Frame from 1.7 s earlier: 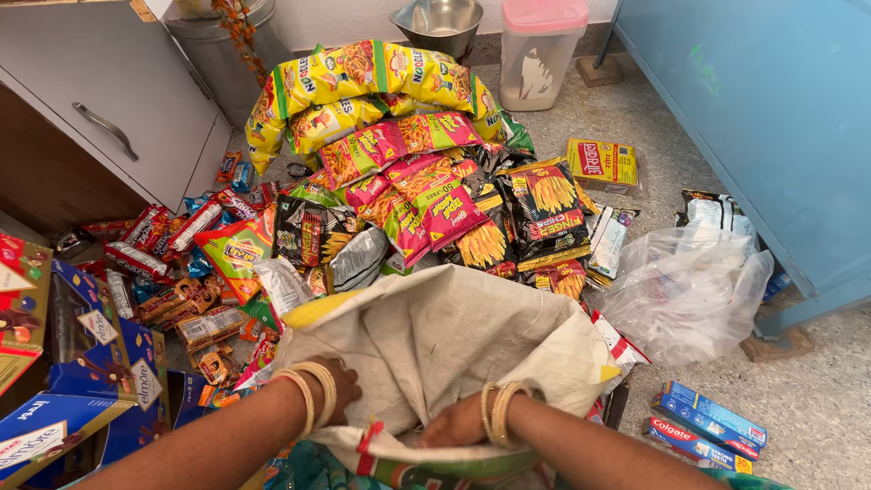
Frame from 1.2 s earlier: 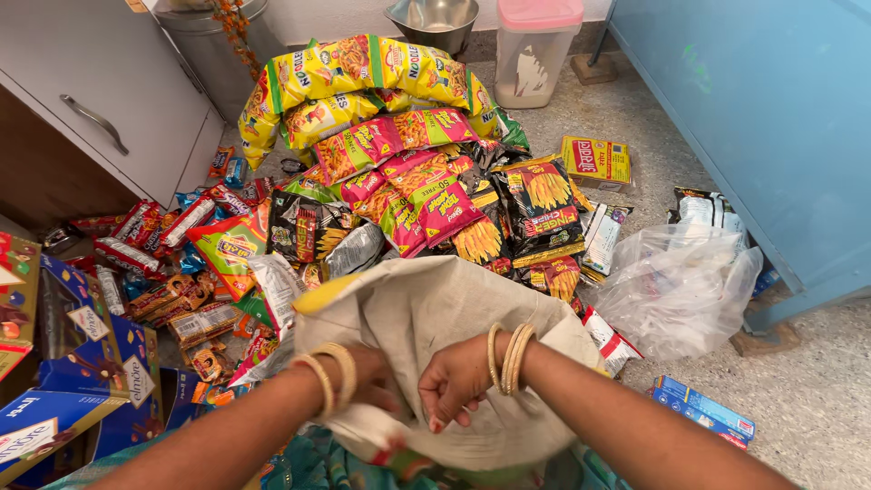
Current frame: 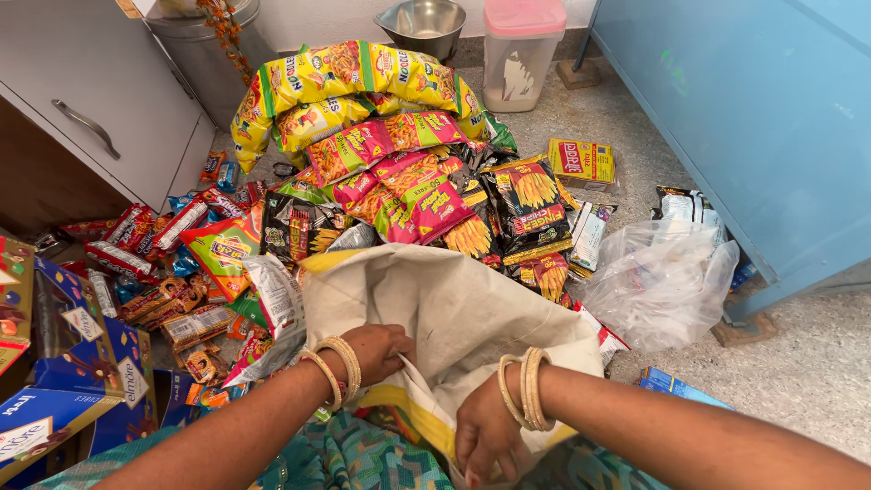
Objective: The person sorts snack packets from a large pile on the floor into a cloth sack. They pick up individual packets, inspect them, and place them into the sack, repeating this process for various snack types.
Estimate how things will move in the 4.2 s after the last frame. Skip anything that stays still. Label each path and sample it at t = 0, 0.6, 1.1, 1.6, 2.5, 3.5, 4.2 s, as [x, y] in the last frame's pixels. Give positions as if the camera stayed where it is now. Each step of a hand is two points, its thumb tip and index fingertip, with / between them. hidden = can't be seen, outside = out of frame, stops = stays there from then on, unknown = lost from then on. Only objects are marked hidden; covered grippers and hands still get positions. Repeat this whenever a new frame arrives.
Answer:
cream cloth sack: [449, 354] [450, 351] [448, 356] [459, 387] [407, 361] [430, 370] [437, 381]
left hand: [398, 365]/[406, 364] [387, 356]/[398, 355] [386, 371]/[397, 370] outside [307, 375]/[281, 340] [404, 414]/[410, 390] [407, 438]/[413, 399]
right hand: [479, 476]/[483, 481] [478, 432]/[479, 411] [479, 391]/[490, 375] [509, 349]/[508, 303] [550, 348]/[547, 331] [509, 358]/[494, 336] [502, 454]/[476, 450]

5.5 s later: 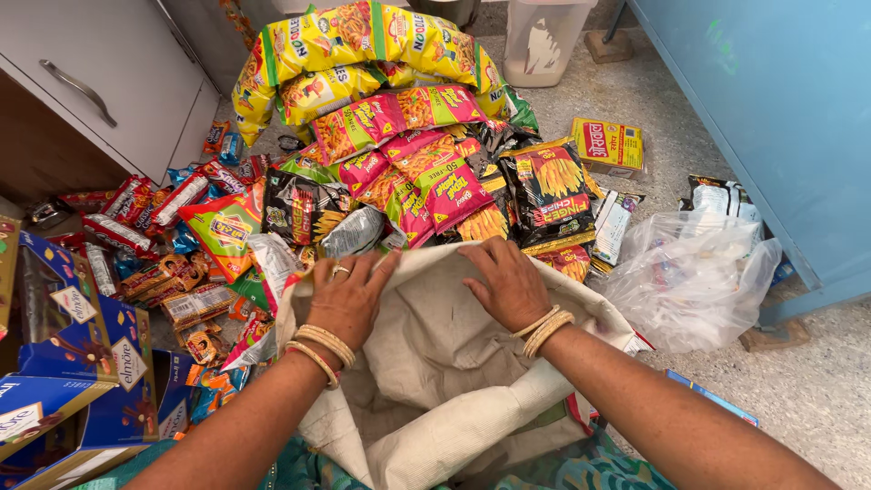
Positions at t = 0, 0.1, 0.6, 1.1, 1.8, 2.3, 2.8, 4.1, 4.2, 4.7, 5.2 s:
cream cloth sack: [449, 367] [453, 368] [455, 365] [477, 355] [483, 345] [470, 342] [453, 365] [476, 372] [475, 371] [481, 352] [480, 342]
left hand: [372, 289]/[395, 251] [375, 298]/[392, 273] [365, 299]/[373, 261] [380, 335]/[359, 293] [339, 325]/[342, 309] [373, 292]/[375, 269] [326, 277]/[333, 254] [327, 377]/[345, 360] [334, 384]/[354, 365] [424, 320]/[440, 255] [426, 288]/[432, 255]
right hand: [465, 286]/[462, 250] [463, 289]/[461, 253] [492, 259]/[490, 258] [514, 241]/[509, 244] [550, 223]/[568, 229] [515, 221]/[530, 207] [505, 365]/[486, 324] [601, 353]/[599, 323] [589, 357]/[586, 327] [493, 302]/[496, 285] [502, 209]/[513, 204]

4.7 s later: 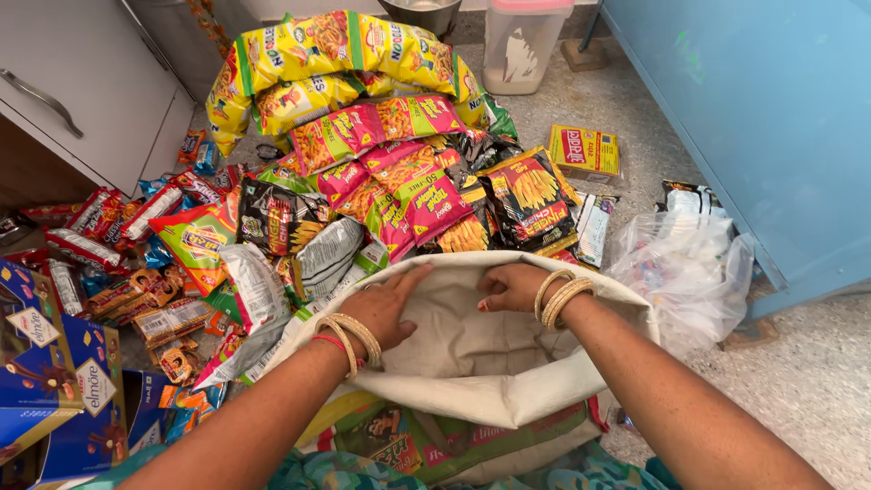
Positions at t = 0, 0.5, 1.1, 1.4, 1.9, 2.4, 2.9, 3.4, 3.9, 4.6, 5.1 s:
cream cloth sack: [470, 361] [468, 347] [465, 353] [470, 351] [468, 370] [461, 372] [467, 362] [486, 363] [479, 365] [469, 366] [460, 344]
black finger chips packet strip: [463, 231] [466, 217] [482, 199] [485, 185] [451, 219] [474, 330] [460, 367] [514, 426] [479, 408] [464, 387] [464, 387]
left hand: [410, 330]/[425, 263] [413, 298]/[418, 264] [427, 316]/[431, 281] [428, 288]/[427, 262] [408, 307]/[413, 280] [438, 444]/[444, 438] [457, 465]/[468, 465] [453, 485]/[459, 486] [445, 422]/[437, 426] [403, 413]/[400, 399] [411, 322]/[414, 300]
right hand: [481, 309]/[483, 292] [487, 215]/[498, 210] [493, 183]/[505, 184] [507, 159]/[520, 161] [503, 195]/[490, 168] [494, 318]/[465, 298] [476, 379]/[428, 340] [488, 411]/[472, 398] [464, 379]/[460, 374] [491, 317]/[490, 313] [490, 265]/[489, 262]

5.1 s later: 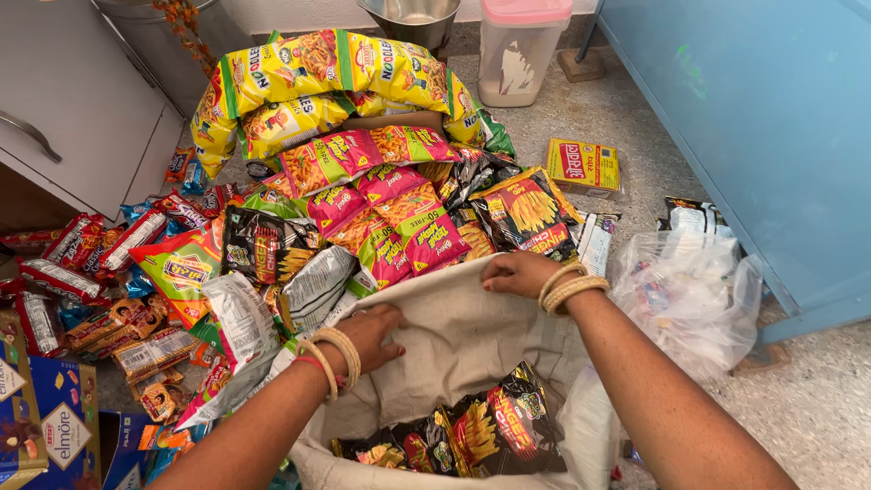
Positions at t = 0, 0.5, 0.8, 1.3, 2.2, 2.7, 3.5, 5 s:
cream cloth sack: [456, 381] [460, 375] [454, 404] [451, 404] [460, 405] stops
black finger chips packet strip: [272, 248] [272, 248] [272, 248] [272, 248] [325, 266] [375, 282] [561, 131] [458, 390]
left hand: [404, 354]/[407, 329] [398, 304]/[404, 285] [379, 353]/[395, 358] [371, 342]/[381, 340] [332, 223]/[311, 226] [352, 195]/[335, 191] [432, 325]/[407, 193] [378, 450]/[429, 375]
right hand: [487, 290]/[486, 286] [492, 264]/[493, 236] [512, 315]/[503, 300] [484, 302]/[481, 281] [427, 281]/[427, 271] [395, 378]/[391, 200] [688, 57]/[638, 13] [536, 394]/[508, 351]

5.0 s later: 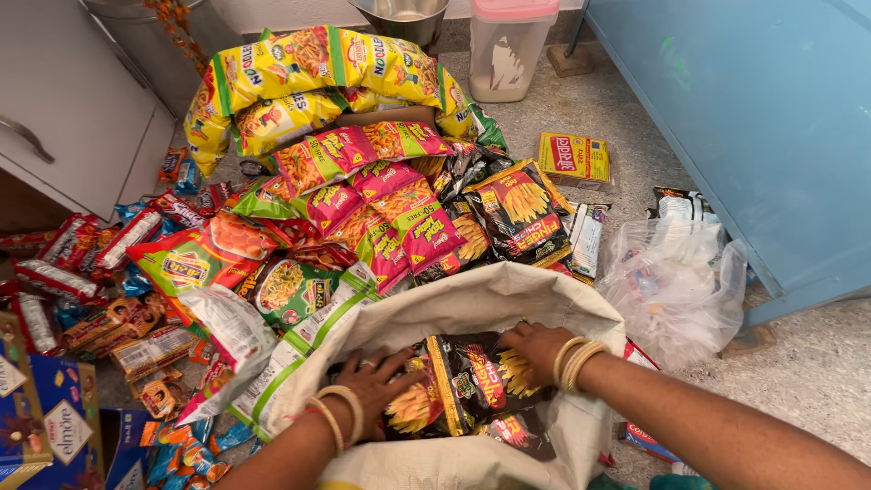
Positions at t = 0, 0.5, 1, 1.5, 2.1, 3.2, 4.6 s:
cream cloth sack: [463, 381] [463, 381] [443, 358] [449, 358] [451, 337] [449, 376] [440, 374]
black finger chips packet strip: [456, 384] [463, 384] [447, 363] stops
black finger chips packet strip: [520, 210] [520, 210] [520, 210] [520, 210] [517, 197] [391, 157] [439, 368]
left hand: [379, 445]/[427, 370] [443, 417]/[447, 378] [388, 370]/[392, 326] [432, 342]/[435, 304] [428, 334]/[435, 305] [289, 134]/[292, 110] [331, 342]/[314, 327]
right hand: [532, 387]/[504, 346] [506, 344]/[491, 301] [508, 326]/[500, 298] [474, 252]/[476, 244] [524, 227]/[535, 212] [507, 214]/[482, 185] [502, 334]/[500, 313]

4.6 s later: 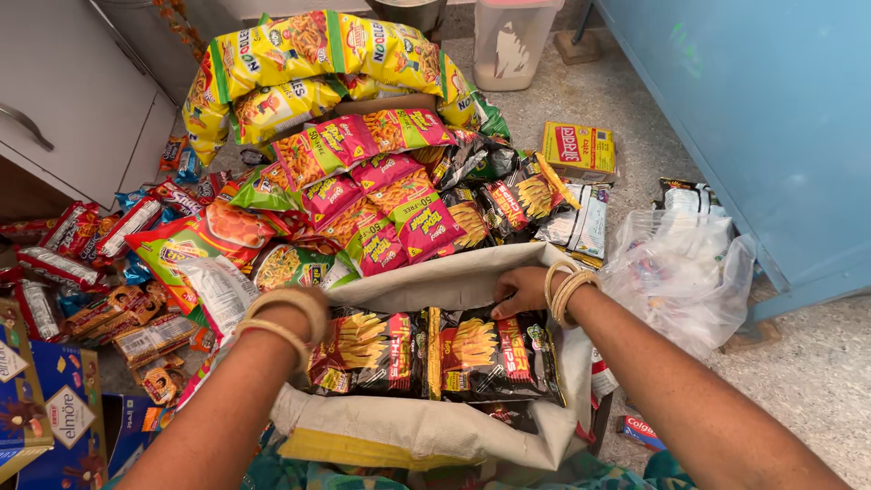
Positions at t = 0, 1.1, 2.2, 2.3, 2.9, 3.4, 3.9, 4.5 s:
cream cloth sack: [435, 361] [432, 367] [448, 365] [442, 352] [450, 342] [450, 342] [450, 342] [461, 333]
black finger chips packet strip: [433, 354] [412, 338] [435, 336] [435, 336] [445, 328] [442, 315] [455, 321] [455, 321]
left hand: [327, 329]/[311, 314] outside/[475, 465] [466, 486]/[503, 480] [459, 483]/[498, 477] [405, 399]/[444, 343] [408, 374]/[435, 322] [430, 217]/[438, 207] [474, 272]/[475, 268]
right hand: [497, 322]/[497, 301] [482, 364]/[441, 314] [482, 234]/[485, 225] [487, 208]/[493, 203] [463, 339]/[448, 304] [482, 327]/[459, 292] [472, 175]/[476, 174] [484, 237]/[491, 239]

